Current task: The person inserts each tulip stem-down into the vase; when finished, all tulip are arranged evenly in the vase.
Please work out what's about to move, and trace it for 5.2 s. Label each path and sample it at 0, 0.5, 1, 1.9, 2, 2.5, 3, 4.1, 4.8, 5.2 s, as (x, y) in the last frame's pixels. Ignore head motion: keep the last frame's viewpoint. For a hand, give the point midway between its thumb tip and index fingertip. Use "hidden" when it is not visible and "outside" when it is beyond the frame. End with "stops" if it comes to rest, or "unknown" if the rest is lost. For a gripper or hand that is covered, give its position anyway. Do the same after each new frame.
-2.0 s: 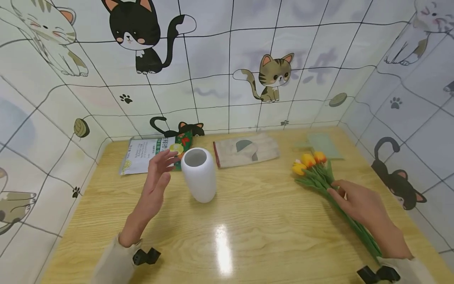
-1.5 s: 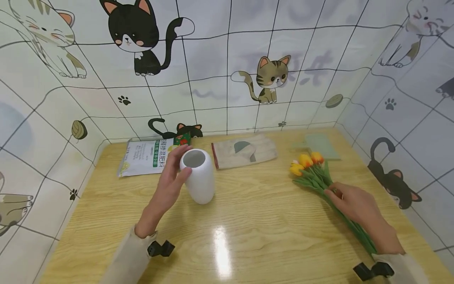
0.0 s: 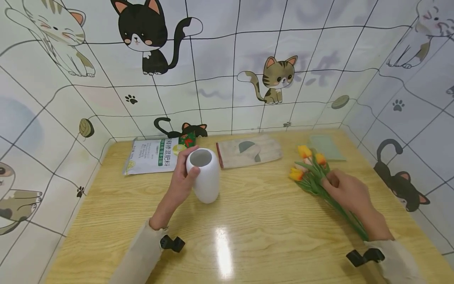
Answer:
yellow tulip: (325, 178) (305, 164) (278, 153) (242, 126) (247, 125) (287, 118) (311, 134) (248, 125) (218, 133) (207, 140)
right hand: (329, 181) (308, 167) (280, 155) (246, 127) (250, 126) (285, 121) (304, 130) (246, 129) (219, 141) (210, 147)

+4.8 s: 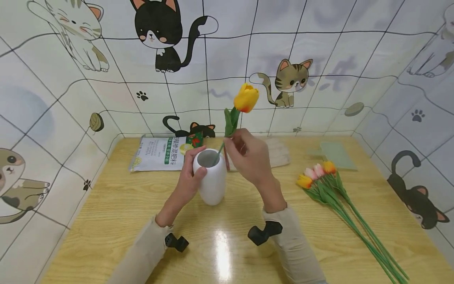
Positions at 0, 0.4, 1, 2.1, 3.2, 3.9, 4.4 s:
yellow tulip: (229, 134) (217, 140) (213, 143) (211, 142) (211, 142) (202, 143) (202, 143)
right hand: (229, 142) (220, 148) (218, 152) (218, 152) (220, 152) (221, 154) (258, 161)

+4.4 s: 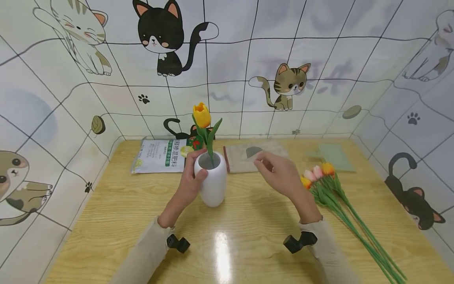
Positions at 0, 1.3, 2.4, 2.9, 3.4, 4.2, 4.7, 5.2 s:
orange-yellow tulip: (345, 199) (345, 199) (344, 197) (347, 195) (337, 184) (300, 172) (269, 158) (244, 137)
right hand: (257, 163) (338, 189) (346, 198) (348, 194) (338, 186) (303, 173) (272, 159) (248, 140)

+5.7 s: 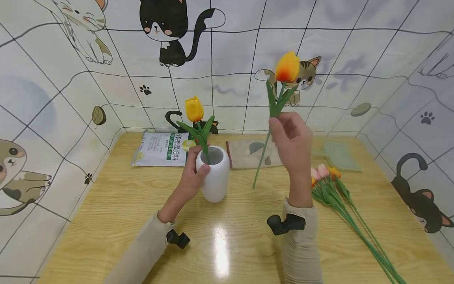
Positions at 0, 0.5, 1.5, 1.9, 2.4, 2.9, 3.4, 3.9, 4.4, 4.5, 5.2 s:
orange-yellow tulip: (274, 118) (330, 118) (305, 119) (294, 119) (268, 120) (251, 121) (240, 125) (231, 130) (226, 134) (224, 135) (219, 139)
right hand: (275, 121) (329, 117) unknown

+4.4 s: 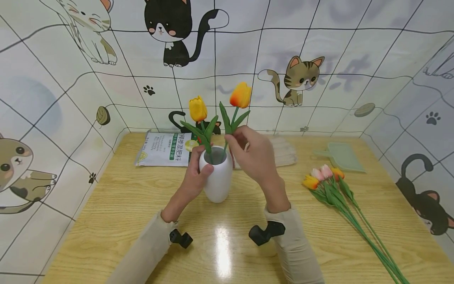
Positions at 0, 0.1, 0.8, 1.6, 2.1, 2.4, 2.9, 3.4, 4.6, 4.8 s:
orange-yellow tulip: (229, 133) (227, 134) (222, 138) (217, 142) stops
right hand: (231, 139) (230, 140) (225, 145) (221, 149) (219, 148) (218, 147) (222, 146) (232, 145) (338, 178) (356, 184)

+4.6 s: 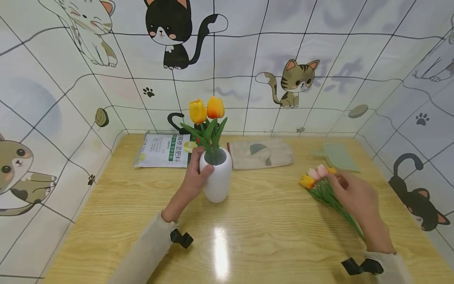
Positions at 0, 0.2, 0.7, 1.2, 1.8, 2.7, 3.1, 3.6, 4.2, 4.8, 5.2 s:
orange-yellow tulip: (350, 201) (350, 201) (350, 201) (353, 203) (358, 199) (347, 186) (324, 175) (296, 164) (267, 150) (246, 130) (257, 127)
right hand: (333, 177) (351, 183) (355, 195) (352, 203) (359, 197) (346, 186) (326, 177) (297, 165) (268, 153) (248, 134) (260, 129)

